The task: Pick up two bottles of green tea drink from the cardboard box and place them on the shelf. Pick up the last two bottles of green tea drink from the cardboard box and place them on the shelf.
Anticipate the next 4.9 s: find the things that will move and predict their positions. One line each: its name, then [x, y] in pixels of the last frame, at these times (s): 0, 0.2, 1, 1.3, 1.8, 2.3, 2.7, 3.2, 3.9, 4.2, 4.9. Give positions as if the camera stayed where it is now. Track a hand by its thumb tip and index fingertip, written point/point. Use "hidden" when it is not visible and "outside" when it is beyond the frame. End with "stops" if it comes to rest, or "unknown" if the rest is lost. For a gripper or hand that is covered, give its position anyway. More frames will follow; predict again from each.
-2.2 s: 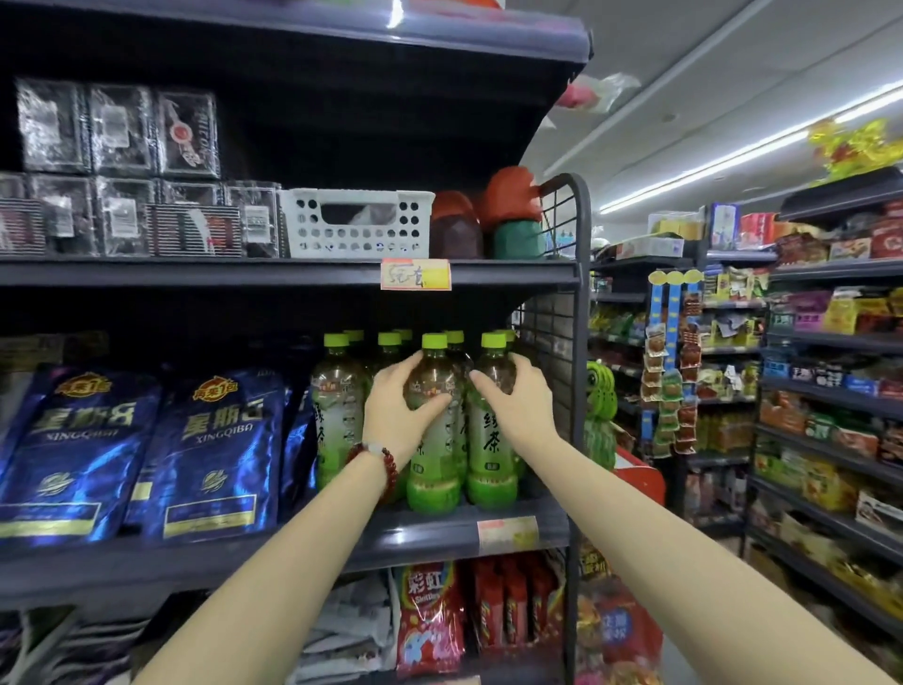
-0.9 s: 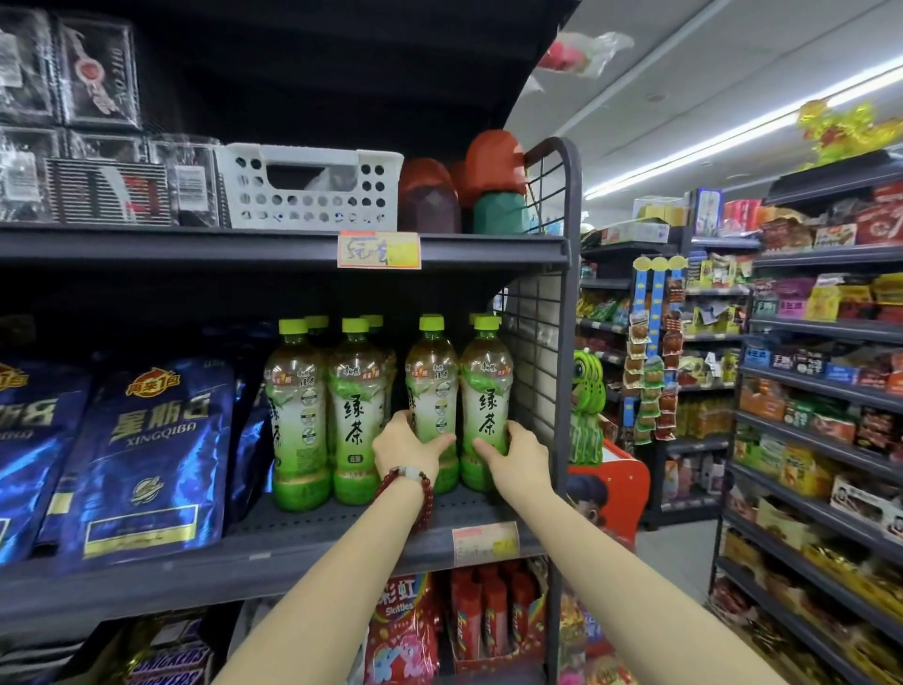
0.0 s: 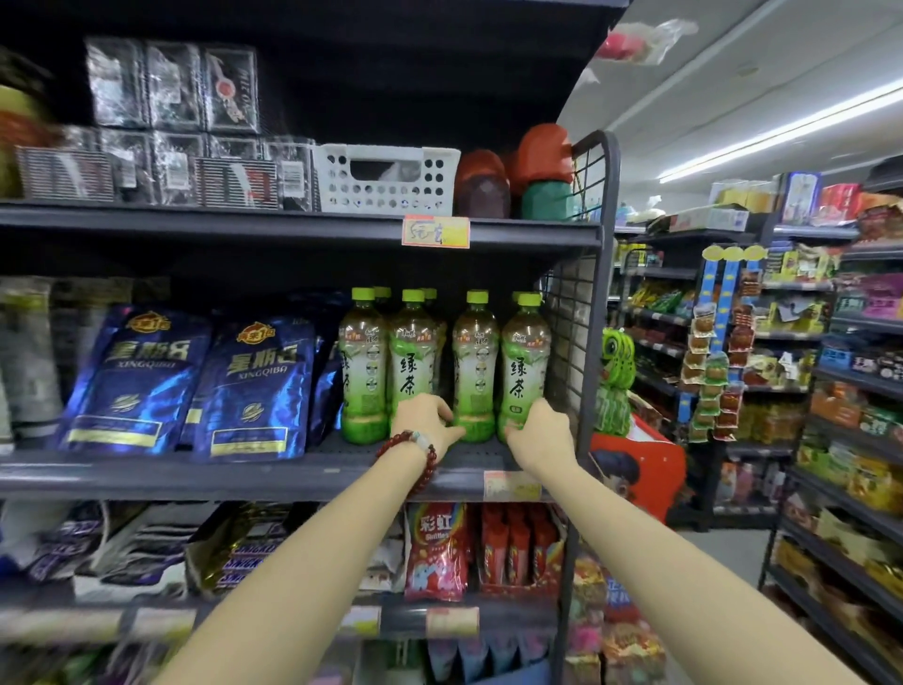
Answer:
left hand: [466, 425]/[449, 415] [424, 451]/[411, 434] outside outside outside outside outside outside outside outside outside
right hand: [509, 425]/[531, 420] [472, 451]/[487, 435] outside outside outside outside outside outside outside outside outside

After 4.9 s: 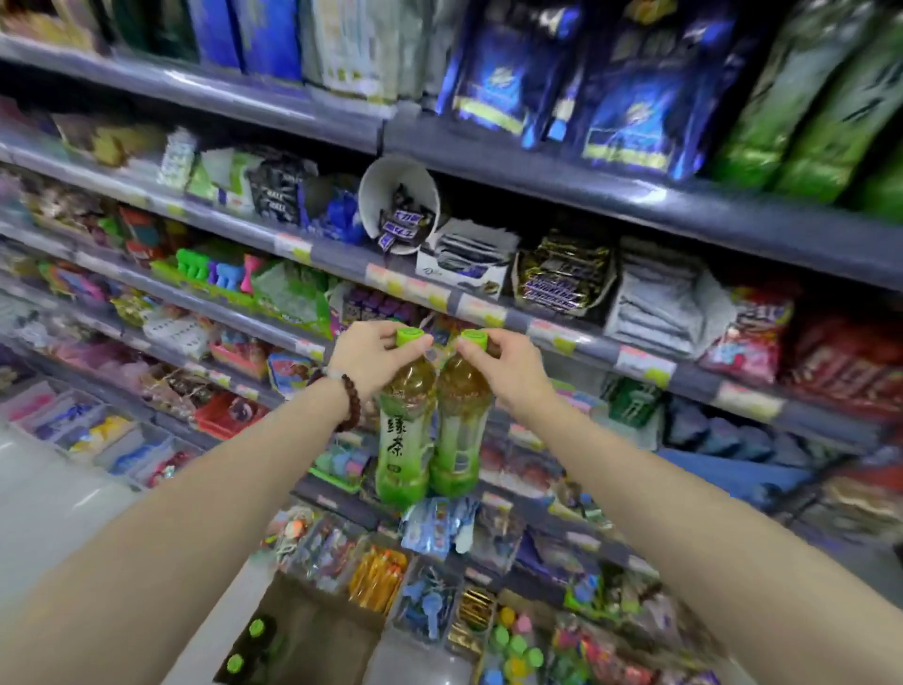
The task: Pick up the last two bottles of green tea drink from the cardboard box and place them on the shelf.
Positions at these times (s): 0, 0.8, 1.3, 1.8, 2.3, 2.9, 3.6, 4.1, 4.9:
green tea bottle: [405, 421] [699, 100] outside [868, 28] [837, 44] [828, 59] [807, 69] stops
green tea bottle: [461, 415] [778, 131] outside outside outside outside [890, 86] stops
left hand: [434, 338]/[417, 336] outside outside outside [883, 44]/outside [822, 118]/[806, 56] [797, 134]/[753, 95] [727, 188]/[708, 180] [361, 433]/[352, 434]
right hand: [456, 338]/[460, 354] outside outside outside [900, 54]/outside [861, 117]/[886, 98] [845, 132]/[869, 125] [842, 210]/[859, 188] [416, 416]/[415, 403]

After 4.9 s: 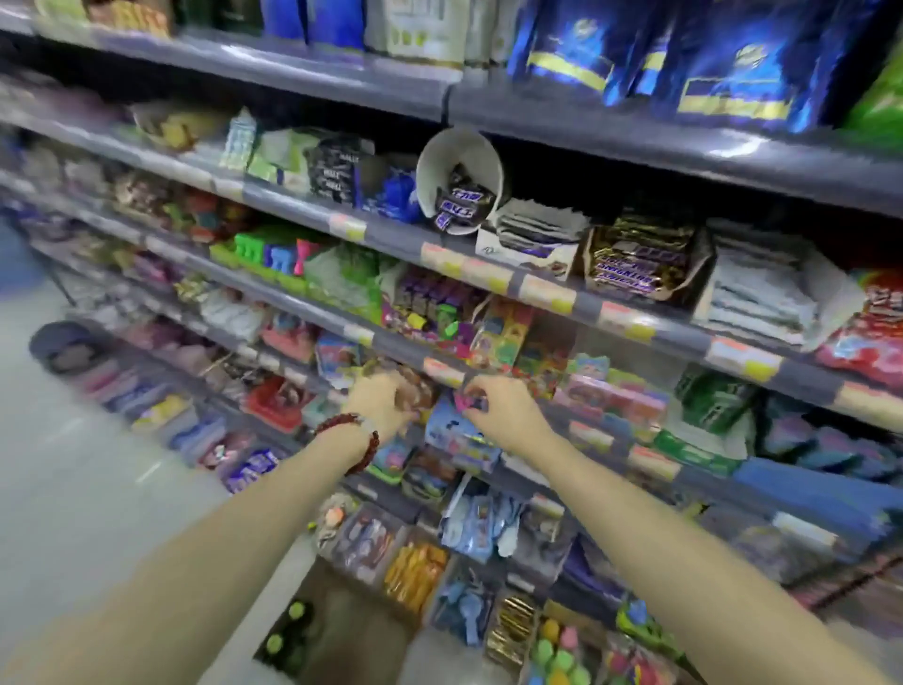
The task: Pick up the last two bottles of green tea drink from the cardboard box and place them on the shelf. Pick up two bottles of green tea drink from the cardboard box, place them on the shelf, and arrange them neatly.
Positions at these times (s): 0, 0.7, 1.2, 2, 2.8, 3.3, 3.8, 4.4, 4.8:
green tea bottle: [279, 651] [279, 651] [284, 669] [282, 657] [208, 511] [335, 387] outside outside outside
green tea bottle: [301, 623] [301, 623] [298, 641] [302, 635] [271, 490] [450, 394] hidden outside outside
left hand: [412, 421]/[402, 421] [304, 594]/[297, 584] [281, 654]/[271, 640] [279, 620]/[276, 616] [269, 431]/[267, 439] [436, 238]/[421, 266] outside/[898, 142] outside outside
right hand: [471, 406]/[468, 393] [336, 567]/[338, 561] [298, 627]/[299, 605] [294, 605]/[297, 601] [291, 426]/[304, 436] [465, 265]/[479, 303] outside outside outside

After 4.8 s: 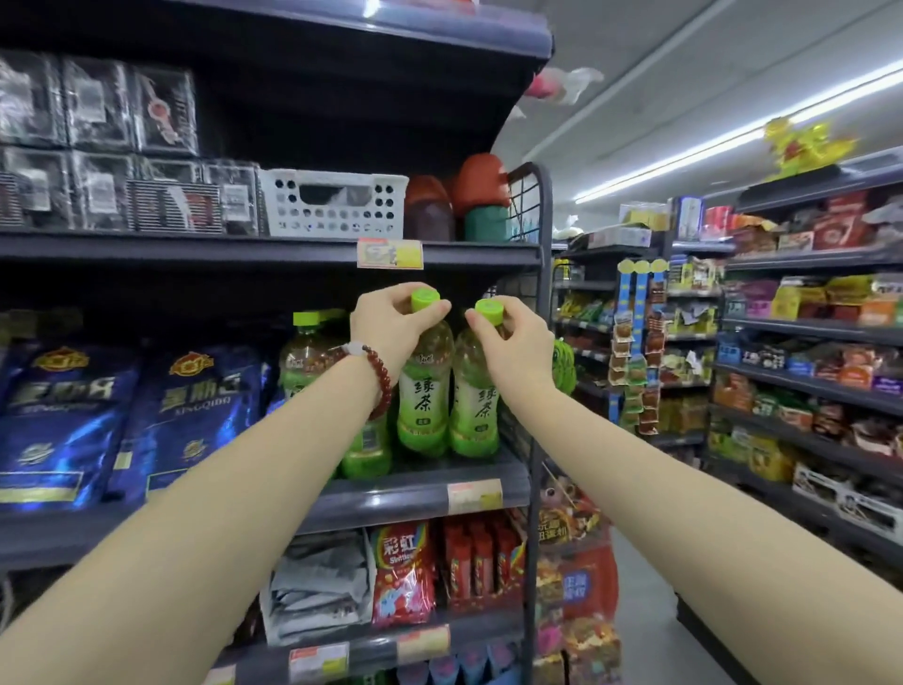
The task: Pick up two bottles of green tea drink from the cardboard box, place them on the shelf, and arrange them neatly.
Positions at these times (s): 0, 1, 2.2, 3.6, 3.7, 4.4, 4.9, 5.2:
green tea bottle: [367, 412] [367, 412] [367, 412] [367, 412] [367, 412] [367, 412] [363, 393] [366, 394]
green tea bottle: [425, 376] [422, 392] [441, 391] [429, 393] stops
left hand: [451, 303]/[443, 295] [432, 418]/[391, 364] [454, 413]/[424, 385] [447, 433]/[404, 413] [445, 433]/[405, 416] [333, 457]/[328, 445] [312, 433]/[284, 405] [321, 431]/[298, 399]
right hand: [470, 307]/[475, 310] [448, 402]/[488, 378] [475, 408]/[496, 406] [461, 425]/[485, 415] [465, 433]/[485, 423] [391, 439]/[403, 427] [352, 438]/[382, 409] [349, 423]/[386, 382]

